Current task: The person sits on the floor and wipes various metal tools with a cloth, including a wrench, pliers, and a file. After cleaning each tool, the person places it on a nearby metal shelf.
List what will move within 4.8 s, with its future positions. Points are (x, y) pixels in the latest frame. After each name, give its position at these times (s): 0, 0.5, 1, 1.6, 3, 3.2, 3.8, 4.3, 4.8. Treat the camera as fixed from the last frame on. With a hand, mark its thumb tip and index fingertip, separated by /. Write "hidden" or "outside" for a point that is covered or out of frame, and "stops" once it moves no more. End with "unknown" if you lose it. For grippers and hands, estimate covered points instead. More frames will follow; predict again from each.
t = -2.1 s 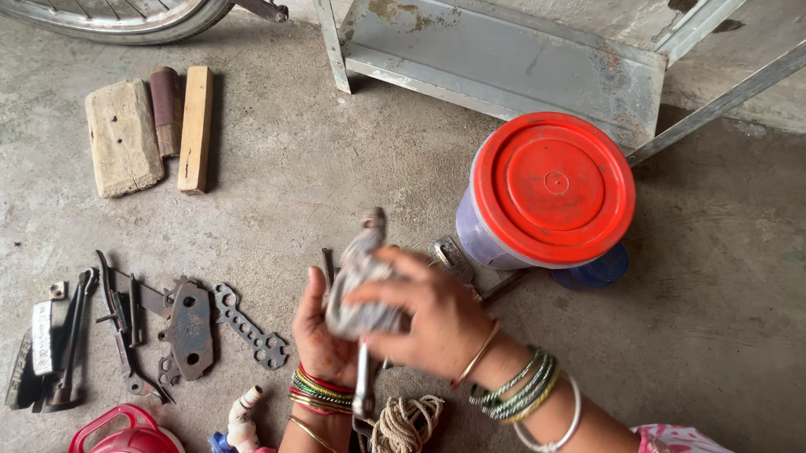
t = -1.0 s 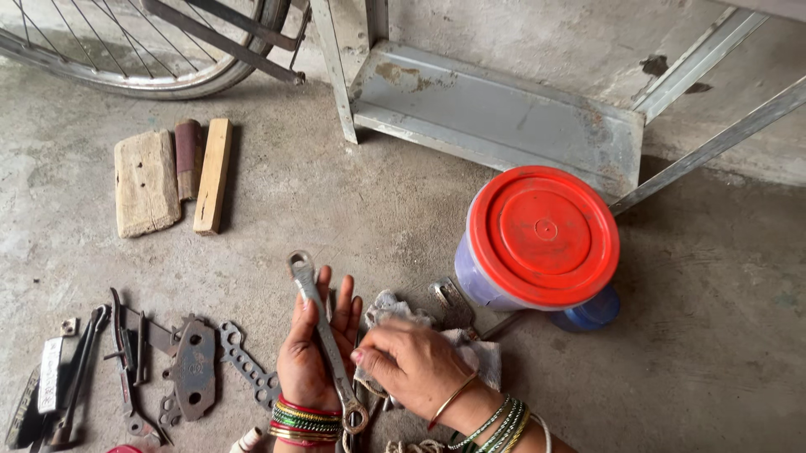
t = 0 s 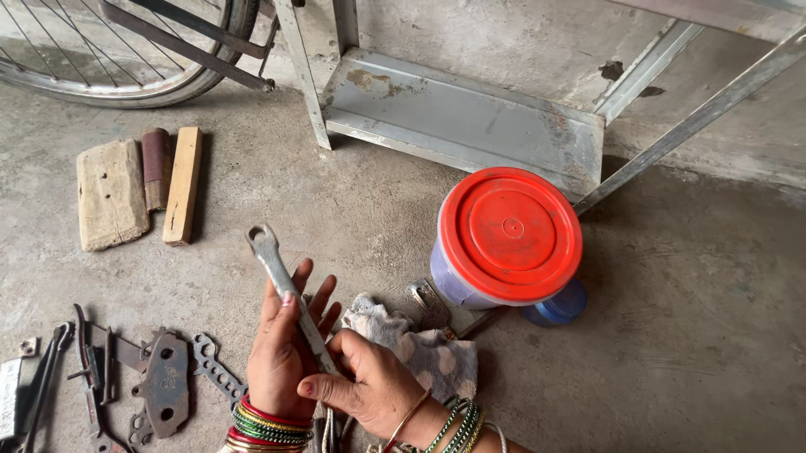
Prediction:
silver ring wrench: (304, 321) (332, 257) (420, 75) outside hidden hidden hidden hidden hidden
grey spotted cloth: (413, 350) (413, 350) hidden hidden (432, 331) (402, 328) (407, 314) (338, 359) (377, 325)
left hand: (286, 295)/(279, 256) (312, 308)/(327, 263) (414, 136)/(400, 87) (361, 22)/(352, 8) (327, 367)/(312, 359) (328, 374)/(307, 374) (322, 371)/(318, 362) (286, 309)/(297, 298) (275, 306)/(285, 292)
right hand: (305, 384)/(322, 368) (352, 325)/(349, 322) (405, 92)/(403, 117) outside/(366, 5) (359, 356)/(359, 322) (369, 351)/(370, 292) (396, 340)/(382, 287) (321, 376)/(322, 317) (354, 312)/(367, 279)

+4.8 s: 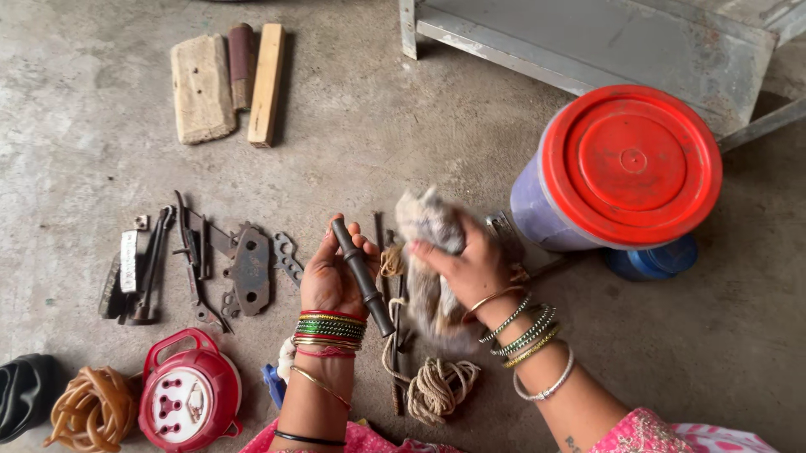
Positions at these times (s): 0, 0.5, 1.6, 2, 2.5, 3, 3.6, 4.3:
grey spotted cloth: (435, 258) (368, 269) (422, 253) (383, 263) (389, 245) (377, 295) (377, 295) (389, 295)
dark metal spindle rod: (363, 277) (337, 239) (355, 253) (365, 267) (370, 275) (345, 236) (350, 228) (361, 233)
left hand: (329, 228)/(339, 214) (316, 219)/(324, 202) (334, 215)/(366, 195) (345, 221)/(373, 205) (355, 231)/(386, 213) (326, 224)/(355, 218) (314, 214)/(360, 185) (311, 219)/(361, 194)
right hand: (412, 243)/(428, 208) (350, 310)/(364, 262) (401, 249)/(408, 220) (371, 302)/(376, 255) (375, 280)/(389, 232) (381, 326)/(368, 276) (383, 341)/(374, 294) (393, 326)/(379, 282)

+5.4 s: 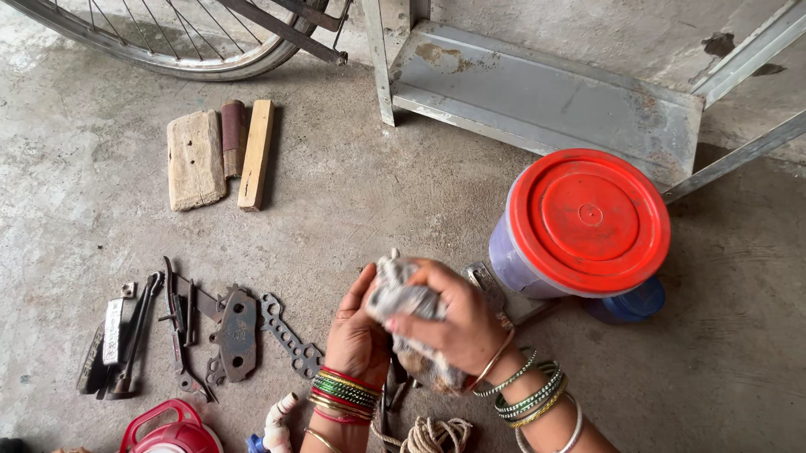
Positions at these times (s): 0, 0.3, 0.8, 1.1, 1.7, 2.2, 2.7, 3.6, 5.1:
grey spotted cloth: (409, 315) (399, 347) (415, 316) (400, 321) (389, 328) (381, 324) (379, 342) (404, 320) (387, 349)
dark metal spindle rod: (355, 288) (355, 287) (368, 275) (375, 268) (373, 273) (383, 266) (378, 275) (375, 298) (373, 277)
left hand: (377, 294)/(372, 263) (340, 279)/(358, 265) (378, 289)/(391, 257) (368, 289)/(367, 259) (351, 288)/(366, 260) (339, 282)/(370, 278) (332, 282)/(371, 270) (358, 287)/(389, 262) (357, 287)/(387, 266)
right hand: (391, 323)/(401, 295) (380, 369)/(395, 338) (411, 305)/(412, 268) (386, 343)/(386, 289) (373, 360)/(376, 305) (370, 374)/(371, 315) (374, 387)/(368, 330) (392, 346)/(391, 295) (380, 378)/(375, 322)

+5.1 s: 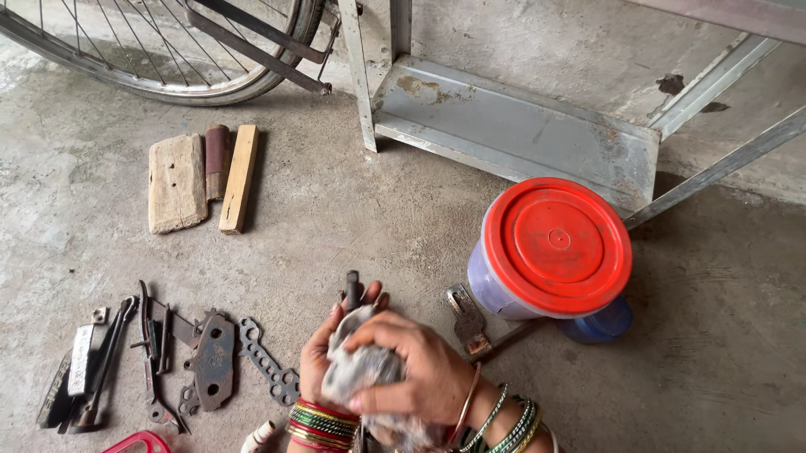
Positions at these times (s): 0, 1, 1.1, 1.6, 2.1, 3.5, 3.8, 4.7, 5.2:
grey spotted cloth: (365, 374) (463, 363) stops
dark metal spindle rod: (354, 302) (336, 315) (339, 311) (345, 297) (417, 230) outside outside hidden hidden
left hand: (338, 312)/(368, 291) (319, 300)/(332, 279) (322, 299)/(332, 281) (355, 302)/(330, 261) (428, 308)/(402, 230) outside outside (386, 354)/(390, 339) (230, 347)/(202, 326)
right hand: (357, 402)/(353, 346) (353, 342)/(354, 334) (352, 355)/(351, 325) (366, 341)/(352, 292) (435, 279)/(418, 228) (487, 2)/outside (466, 54)/outside (391, 374)/(365, 328) (230, 399)/(237, 335)

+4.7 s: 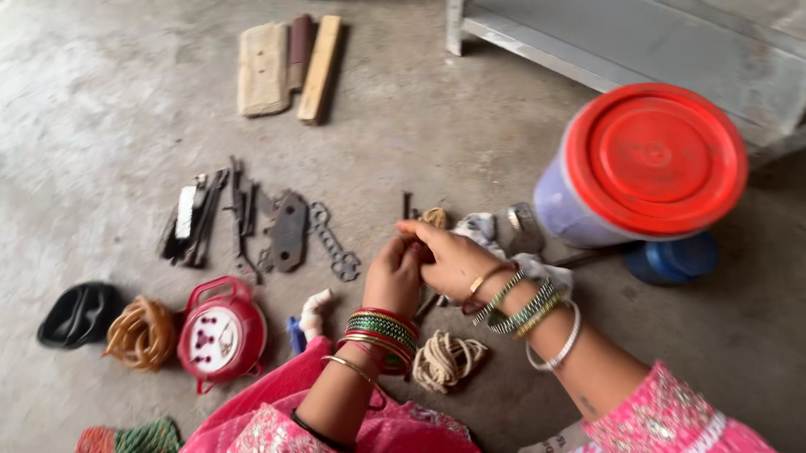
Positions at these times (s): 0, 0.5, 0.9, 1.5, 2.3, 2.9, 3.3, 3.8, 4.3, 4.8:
grey spotted cloth: (510, 264) (510, 264) (510, 264) (510, 264) (510, 264) (485, 282) (482, 262) (471, 263) (407, 252) (360, 268)
dark flat metal plate with holes: (288, 232) (288, 232) (288, 232) (288, 232) (288, 232) (389, 248) (401, 224) (403, 231) (351, 219) (366, 203)
long black metal tongs: (206, 216) (206, 216) (206, 216) (288, 188) (301, 210) stops
dark metal piece with white label: (185, 211) (185, 211) (185, 211) (296, 202) (267, 225) (269, 236) stops
flat rusty metal strip: hidden hidden hidden (242, 196) (285, 220) stops
left hand: (416, 245)/(422, 235) (283, 225)/(261, 205) (217, 207)/(154, 190) (315, 221)/(289, 182) (287, 231)/(251, 206) (410, 294)/(386, 256) (416, 265)/(378, 223) (395, 254)/(396, 226) (350, 231)/(367, 188) (319, 201)/(382, 184)
right hand: (418, 263)/(400, 221) (281, 262)/(289, 212) (209, 235)/(219, 194) (332, 238)/(340, 196) (412, 234)/(418, 218) (481, 317)/(505, 231) (467, 267)/(494, 204) (442, 245)/(450, 202) (405, 268)/(395, 205) (387, 311)/(359, 251)

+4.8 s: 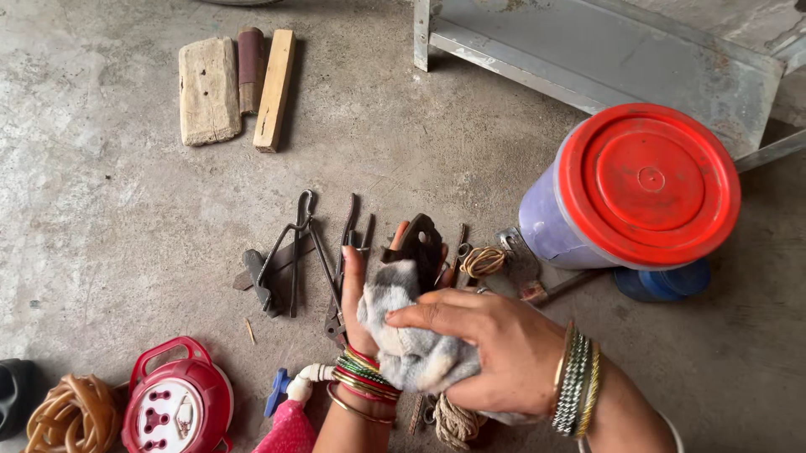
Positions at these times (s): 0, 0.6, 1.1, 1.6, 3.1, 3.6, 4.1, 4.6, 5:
grey spotted cloth: (416, 337) (458, 245) (428, 256) (470, 275) (418, 313) (393, 303) (418, 242) (381, 203) (437, 162)
dark flat metal plate with holes: (418, 258) (423, 302) (403, 275) (404, 256) (417, 242) (419, 232) (406, 282) hidden hidden
left hand: (344, 247)/(415, 223) (347, 249)/(439, 234) (331, 253)/(409, 224) (388, 247)/(387, 219) (325, 262)/(410, 244) (327, 236)/(403, 241) (348, 244)/(417, 212) (345, 212)/(385, 174) (376, 176)/(420, 143)
right hand: (442, 379)/(402, 308) (450, 299)/(457, 219) (439, 309)/(442, 233) (472, 288)/(479, 221) (445, 351)/(431, 273) (434, 349)/(419, 269) (427, 289)/(452, 217) (403, 271)/(406, 189) (488, 262)/(538, 156)

